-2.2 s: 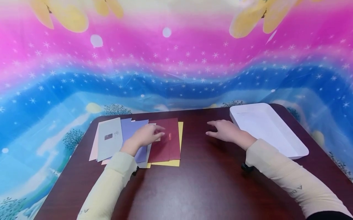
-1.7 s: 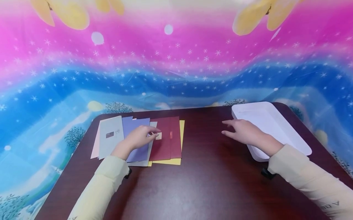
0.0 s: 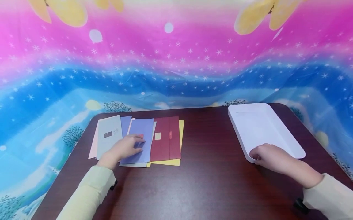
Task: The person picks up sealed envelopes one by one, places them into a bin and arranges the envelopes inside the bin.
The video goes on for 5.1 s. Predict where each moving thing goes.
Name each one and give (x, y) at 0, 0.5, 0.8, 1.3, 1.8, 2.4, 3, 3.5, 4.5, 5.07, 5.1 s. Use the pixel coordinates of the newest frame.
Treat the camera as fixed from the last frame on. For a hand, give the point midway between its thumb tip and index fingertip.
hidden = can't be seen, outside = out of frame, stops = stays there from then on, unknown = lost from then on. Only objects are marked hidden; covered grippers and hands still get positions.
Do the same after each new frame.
white plastic bin: (265, 131) (256, 131) (250, 131) (241, 131) (235, 131) (228, 132) stops
purple envelope with red sticker: (138, 140) (140, 140) (140, 141) (141, 141) (141, 141) (141, 141) (143, 141) (144, 138) (148, 135) (166, 129) (167, 129)
left hand: (144, 146) (144, 145) (137, 146) (137, 150) (137, 147) (138, 144) (139, 143) (138, 138) (137, 131) (153, 130) (154, 130)
right hand: (256, 164) (245, 164) (240, 164) (231, 163) (224, 162) (217, 164) (225, 146) (245, 124) (250, 132) stops

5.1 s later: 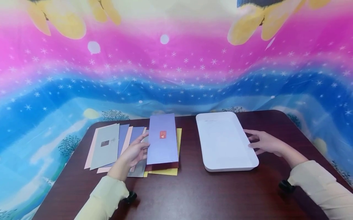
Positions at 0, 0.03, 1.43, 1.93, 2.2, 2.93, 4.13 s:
purple envelope with red sticker: (163, 137) (164, 136) (217, 136) (220, 137) (220, 138) stops
left hand: (150, 138) (151, 137) (205, 136) (211, 136) (213, 137) (213, 133) (209, 127)

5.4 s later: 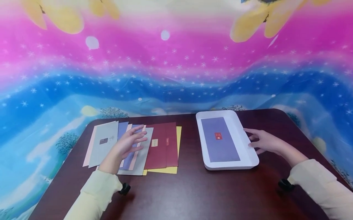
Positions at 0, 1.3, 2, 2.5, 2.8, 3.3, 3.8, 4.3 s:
purple envelope with round seal: (132, 147) (137, 139) (150, 141) (150, 144) (150, 144) (152, 145) stops
left hand: (144, 130) (149, 149) (163, 148) (148, 145) (144, 147) (148, 149) (150, 148) (151, 149)

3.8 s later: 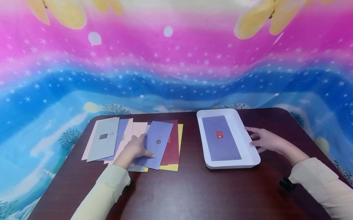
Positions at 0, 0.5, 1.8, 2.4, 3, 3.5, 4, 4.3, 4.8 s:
purple envelope with round seal: (156, 143) (156, 143) (158, 144) (160, 145) (162, 144) (161, 142) (168, 136) (178, 135) (190, 131)
left hand: (151, 146) (153, 146) (151, 148) (150, 151) (153, 146) (149, 141) (158, 139) (168, 138) (180, 135)

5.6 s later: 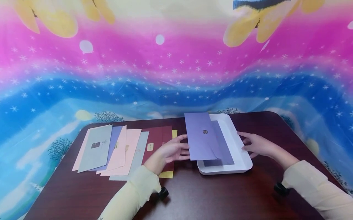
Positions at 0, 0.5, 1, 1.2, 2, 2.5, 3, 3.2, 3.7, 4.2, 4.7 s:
purple envelope with round seal: (201, 135) (207, 139) (209, 140) (211, 140) (212, 142) stops
left hand: (192, 142) (197, 144) (204, 143) (205, 142) (202, 142) (201, 140) (188, 136) (175, 135) (145, 130) (142, 147) (160, 161)

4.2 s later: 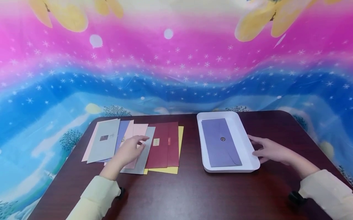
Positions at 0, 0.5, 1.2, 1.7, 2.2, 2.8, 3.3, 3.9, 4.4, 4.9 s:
maroon envelope with gold sticker: (158, 145) (159, 144) (168, 143) (168, 144) (171, 143) (172, 144) (172, 144) (171, 144) (172, 140) (171, 140)
left hand: (149, 142) (165, 157) (177, 157) (164, 149) (170, 151) (167, 143) (167, 143) (167, 142) (169, 137) (170, 136)

